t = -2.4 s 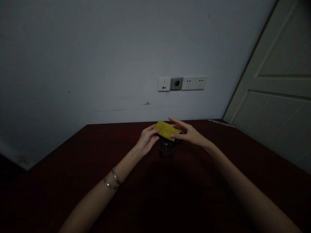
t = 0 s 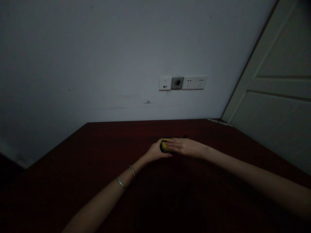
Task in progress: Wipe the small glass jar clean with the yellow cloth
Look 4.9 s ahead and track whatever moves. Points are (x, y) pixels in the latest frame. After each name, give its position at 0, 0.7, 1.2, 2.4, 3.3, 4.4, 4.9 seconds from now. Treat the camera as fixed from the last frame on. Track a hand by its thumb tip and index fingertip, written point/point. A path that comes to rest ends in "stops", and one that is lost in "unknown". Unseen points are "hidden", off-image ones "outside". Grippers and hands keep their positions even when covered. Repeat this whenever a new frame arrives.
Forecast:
yellow cloth with dark backing: (168, 144) (168, 137) (169, 139) (172, 127) (168, 129) (165, 134) (176, 143)
small clear glass jar: (166, 148) (166, 142) (166, 142) (170, 144) (173, 148) (173, 148) (181, 148)
left hand: (172, 157)/(167, 140) (171, 151)/(165, 134) (171, 151)/(166, 136) (174, 152)/(167, 136) (168, 129)/(170, 128) (169, 134)/(168, 130) (175, 144)/(182, 144)
right hand: (175, 151)/(164, 149) (172, 143)/(167, 148) (173, 146)/(170, 147) (178, 129)/(167, 129) (176, 139)/(170, 124) (179, 156)/(181, 136) (180, 156)/(181, 137)

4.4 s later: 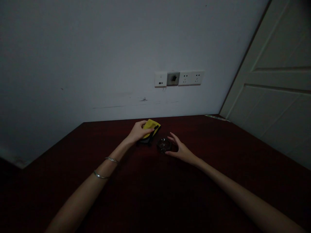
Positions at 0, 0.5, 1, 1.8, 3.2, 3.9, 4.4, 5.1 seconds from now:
yellow cloth with dark backing: (150, 129) (163, 139) (164, 141) (170, 140) (162, 139) (158, 134) (157, 132) (159, 137)
small clear glass jar: (164, 146) (169, 145) (172, 145) (173, 145) (169, 145) stops
left hand: (154, 130)/(154, 126) (162, 140)/(169, 140) (165, 146)/(170, 139) (168, 140)/(173, 139) (158, 146)/(162, 147) (157, 148)/(159, 150) (162, 150)/(159, 149) (158, 145)/(161, 152)
right hand: (166, 152)/(170, 132) (168, 153)/(170, 133) (169, 153)/(171, 134) (171, 152)/(171, 135) (165, 152)/(166, 138) stops

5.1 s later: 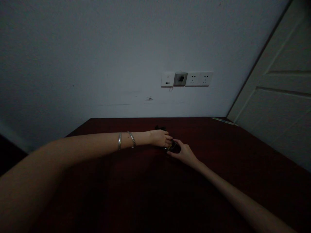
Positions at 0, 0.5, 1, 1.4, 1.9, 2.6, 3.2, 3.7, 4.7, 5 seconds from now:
yellow cloth with dark backing: (165, 137) (170, 141) (168, 134) (167, 140) (166, 139) (153, 118) (167, 125) (182, 130) (165, 146) (166, 139)
small clear glass jar: (173, 147) (176, 146) (175, 145) (175, 146) (173, 146) (166, 148) stops
left hand: (164, 145)/(166, 151) (163, 143)/(169, 147) (167, 144)/(173, 144) (171, 144)/(177, 144) (168, 137)/(175, 135) (148, 117)/(154, 105) (160, 128)/(163, 111) (161, 146)/(156, 130) (167, 161)/(162, 143) (167, 158)/(162, 143)
right hand: (169, 152)/(171, 140) (171, 150)/(173, 139) (171, 150)/(173, 139) (171, 150)/(173, 141) (170, 152)/(172, 139) (168, 155)/(172, 134) (167, 130)/(164, 126) (182, 137)/(178, 125) (170, 150)/(162, 149) (168, 149)/(163, 153)

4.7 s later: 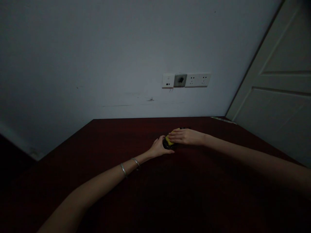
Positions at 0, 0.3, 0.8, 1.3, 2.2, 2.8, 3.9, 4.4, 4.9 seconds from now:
yellow cloth with dark backing: (172, 139) (172, 133) (169, 132) (170, 134) (172, 137) (177, 129) (177, 128) (168, 119) (172, 129)
small clear glass jar: (169, 144) (169, 142) (167, 141) (168, 141) (170, 141) (170, 141) (173, 145) (173, 145) (178, 143)
left hand: (174, 153)/(168, 138) (174, 151)/(168, 138) (171, 149)/(166, 136) (172, 148)/(166, 136) (172, 148)/(167, 136) (173, 149)/(168, 135) (173, 131)/(174, 127) (168, 122)/(169, 120) unknown
right hand: (177, 143)/(169, 142) (174, 142)/(170, 146) (171, 140)/(169, 144) unknown

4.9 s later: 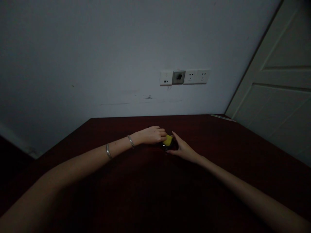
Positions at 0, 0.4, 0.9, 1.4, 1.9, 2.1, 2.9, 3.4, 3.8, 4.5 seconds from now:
yellow cloth with dark backing: (164, 130) (168, 137) (167, 140) (166, 140) (164, 141) (164, 141) (166, 133) (167, 133) (169, 133) (163, 132)
right hand: (168, 152)/(171, 131) (167, 149)/(169, 133) (167, 149)/(169, 133) (165, 150)/(169, 134) (165, 150)/(169, 138) stops

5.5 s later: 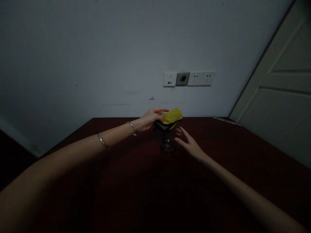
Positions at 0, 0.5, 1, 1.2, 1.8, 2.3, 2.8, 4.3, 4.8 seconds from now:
yellow cloth with dark backing: (169, 119) (179, 121) (176, 135) (167, 139) (163, 140) (162, 138) (162, 136) hidden hidden
small clear glass jar: (169, 148) (169, 148) (169, 148) (164, 145) (162, 144) (161, 142) (160, 142) (162, 143) (162, 145)
left hand: (164, 122)/(171, 112) (165, 128)/(163, 120) (164, 151)/(162, 132) (166, 155)/(164, 133) (166, 152)/(164, 138) (165, 150)/(164, 136) (164, 149)/(163, 136) (165, 150)/(164, 138) (165, 152)/(165, 138)
right hand: (175, 138)/(176, 126) (177, 118)/(175, 117) (177, 140)/(173, 134) (172, 140)/(166, 138) (169, 143)/(164, 144) (171, 144)/(160, 142) (171, 146)/(160, 144) unknown

